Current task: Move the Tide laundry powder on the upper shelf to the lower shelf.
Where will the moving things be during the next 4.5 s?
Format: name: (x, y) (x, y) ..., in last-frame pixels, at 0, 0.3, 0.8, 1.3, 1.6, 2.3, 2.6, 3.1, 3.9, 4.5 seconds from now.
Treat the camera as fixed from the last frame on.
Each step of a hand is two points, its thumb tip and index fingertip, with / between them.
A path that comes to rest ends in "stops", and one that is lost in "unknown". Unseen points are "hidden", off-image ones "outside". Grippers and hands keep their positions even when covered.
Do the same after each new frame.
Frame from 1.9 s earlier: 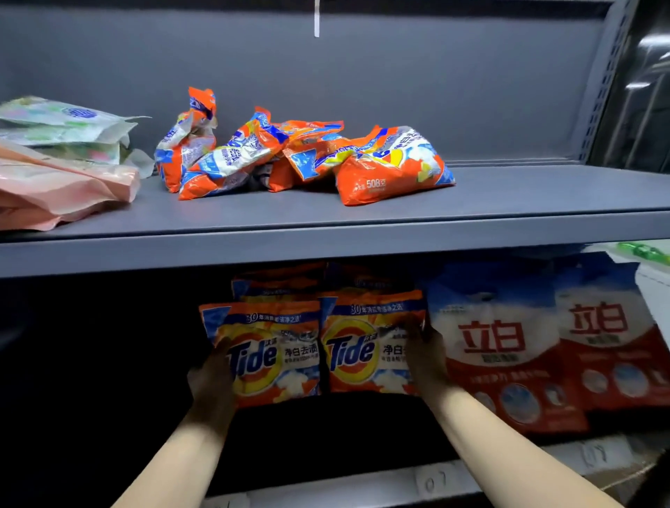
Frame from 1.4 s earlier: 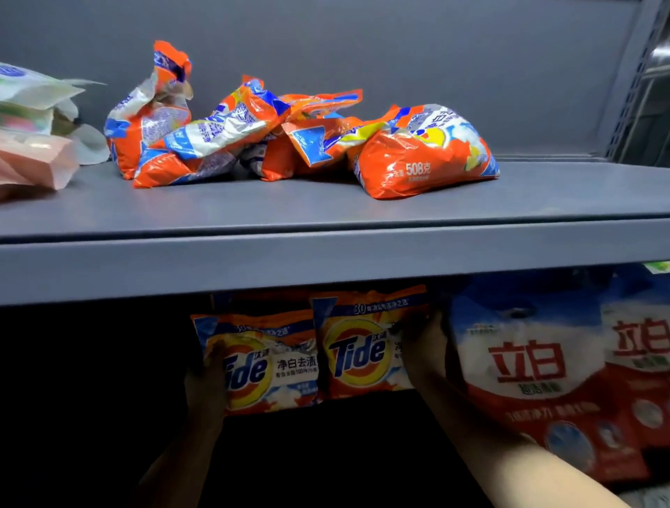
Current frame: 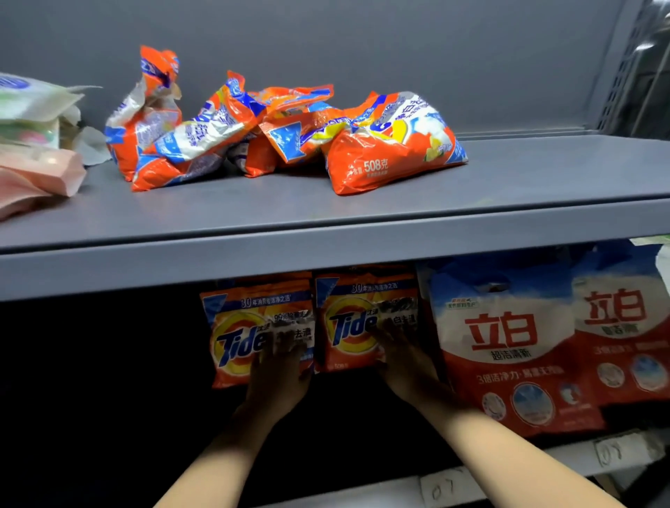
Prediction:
orange Tide powder bag: (366, 320) (374, 323) (375, 332) stops
orange Tide powder bag: (199, 138) (199, 138) (199, 138) (210, 130) (225, 135) (236, 145) (274, 153) (269, 185) (239, 172) (224, 433)
orange Tide powder bag: (392, 144) (392, 144) (392, 144) (377, 147) (373, 160) (375, 166) (395, 161) (427, 164) (488, 149) (489, 366)
left hand: (313, 364)/(307, 331) (326, 359)/(316, 343) (383, 310)/(342, 338) (201, 147)/(179, 132) (223, 163)/(202, 145) (243, 142)/(234, 138) (331, 75)/(279, 111) (253, 116)/(218, 154) (42, 17)/(95, 103) (119, 421)/(155, 439)
right hand: (375, 360)/(369, 320) (382, 357)/(375, 319) (452, 341)/(446, 342) (418, 104)/(419, 94) (370, 125)/(418, 112) (373, 136)/(439, 109) (391, 132)/(464, 109) (443, 119)/(470, 127) (589, 102)/(596, 94) (573, 330)/(591, 346)

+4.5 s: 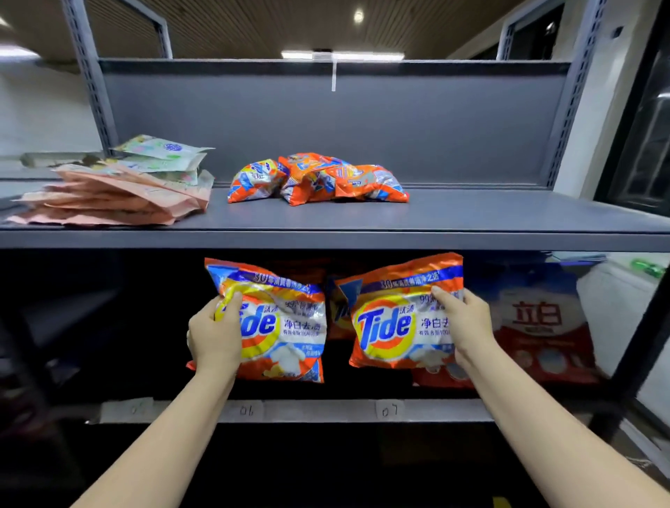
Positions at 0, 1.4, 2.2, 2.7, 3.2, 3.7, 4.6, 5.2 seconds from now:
orange Tide powder bag: (267, 323) (288, 329) (285, 311) (284, 324) (285, 320) (287, 309) stops
orange Tide powder bag: (403, 313) (352, 323) (349, 316) (353, 318) (353, 311) (350, 296) stops
left hand: (238, 289)/(244, 306) (297, 297)/(289, 307) (286, 285)/(288, 280) (305, 357)/(296, 330) (312, 342)/(306, 321) (304, 325)/(295, 313) (302, 179)/(291, 174) (302, 166)/(304, 160)
right hand: (432, 289)/(435, 295) (333, 305)/(332, 291) (347, 306)/(349, 307) (348, 346)/(368, 326) (353, 338)/(370, 316) (356, 337)/(364, 314) (361, 185)/(363, 189) (369, 178)/(368, 184)

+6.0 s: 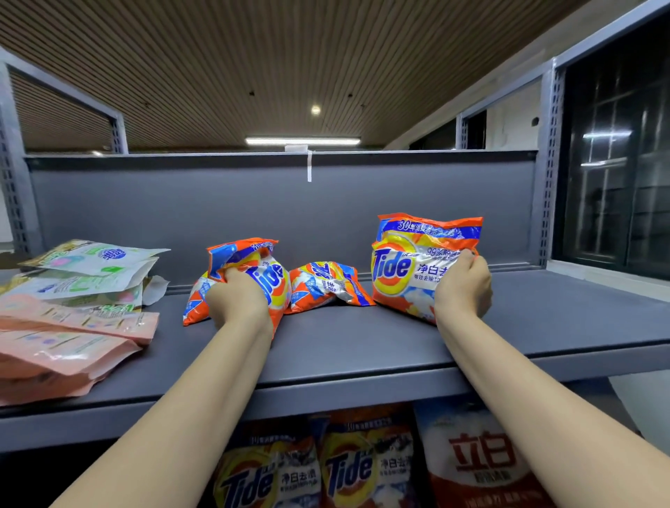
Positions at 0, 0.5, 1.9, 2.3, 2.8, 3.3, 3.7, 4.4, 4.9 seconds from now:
orange Tide powder bag: (251, 283) (260, 307) outside outside outside outside outside (264, 497) (264, 497)
orange Tide powder bag: (422, 265) (461, 285) (380, 492) (364, 491) (366, 492) (372, 490) (369, 482) stops
left hand: (225, 273)/(235, 282) (187, 295)/(209, 316) (225, 477)/(229, 470) (225, 481)/(200, 490) (289, 455)/(290, 452) outside/(292, 492) outside outside (270, 360)/(264, 350)
right hand: (477, 251)/(457, 262) (552, 270)/(527, 281) (435, 460)/(424, 478) (384, 476)/(405, 434) (357, 447)/(353, 431) outside/(369, 500) outside/(359, 484) outside/(366, 482) (361, 376)/(351, 360)

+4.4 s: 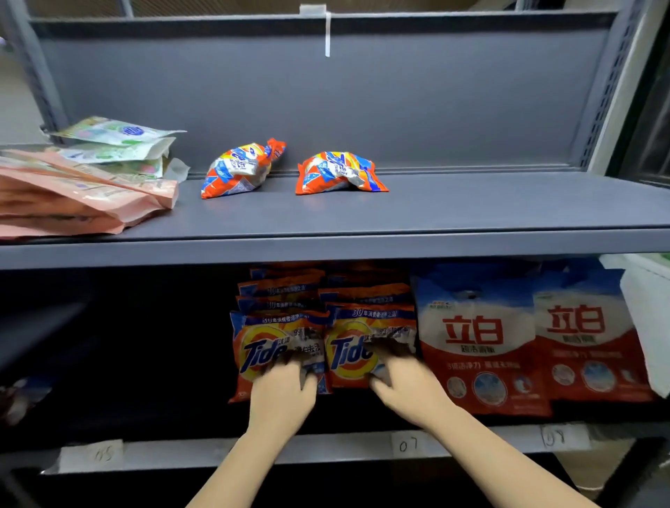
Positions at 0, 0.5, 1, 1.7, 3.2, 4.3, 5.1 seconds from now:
orange Tide powder bag: (241, 170) (241, 170) (241, 166) (254, 167) (291, 181) (261, 350) (273, 379)
orange Tide powder bag: (339, 173) (339, 173) (334, 176) (337, 185) (417, 163) (415, 313) (387, 373)
left hand: (312, 361)/(305, 358) (268, 202)/(265, 199) (262, 182)/(253, 169) (260, 156)/(258, 167) (232, 132)/(242, 145) (186, 317)/(200, 353) (227, 353)/(234, 367)
right hand: (367, 372)/(361, 336) (351, 218)/(345, 208) (358, 181)/(366, 186) (365, 179)/(366, 184) (476, 148)/(463, 150) (489, 271)/(494, 294) (427, 350)/(425, 339)

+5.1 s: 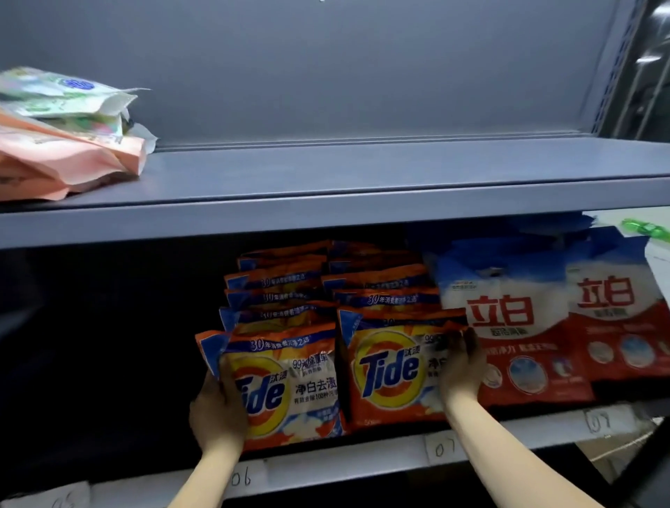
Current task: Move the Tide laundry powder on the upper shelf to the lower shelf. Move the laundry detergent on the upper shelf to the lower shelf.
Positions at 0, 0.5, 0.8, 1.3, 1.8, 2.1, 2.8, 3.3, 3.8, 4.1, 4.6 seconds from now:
pink detergent pouch: hidden hidden hidden hidden hidden hidden outside outside (78, 66) (113, 62) (128, 160)
left hand: (222, 358)/(229, 375) (334, 409)/(326, 364) (336, 386)/(321, 349) (322, 386)/(309, 352) (297, 354)/(268, 326) (132, 290)/(122, 271) outside outside outside outside outside
right hand: (457, 336)/(451, 325) (376, 388)/(391, 352) (369, 394)/(379, 351) (387, 386)/(380, 341) (369, 359)/(358, 310) (277, 291)/(272, 243) outside/(18, 76) (25, 116)/(3, 129) (145, 75)/(143, 93) (176, 70)/(179, 86) (203, 164)/(200, 183)

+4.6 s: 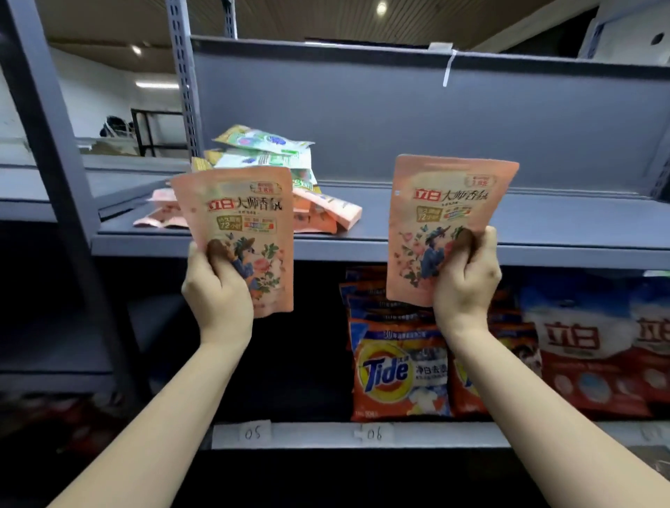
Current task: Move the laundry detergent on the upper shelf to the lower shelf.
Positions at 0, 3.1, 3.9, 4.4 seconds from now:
pink detergent pouch: (241, 241) (311, 303) stops
pink detergent pouch: (333, 207) (333, 207) (333, 207) (290, 194)
left hand: (209, 242)/(221, 241) (304, 312)/(294, 306) (242, 222)/(243, 232) (232, 191)/(229, 171)
right hand: (468, 233)/(458, 241) (323, 310)/(333, 302) (312, 240)/(320, 258) (296, 192)/(306, 199)

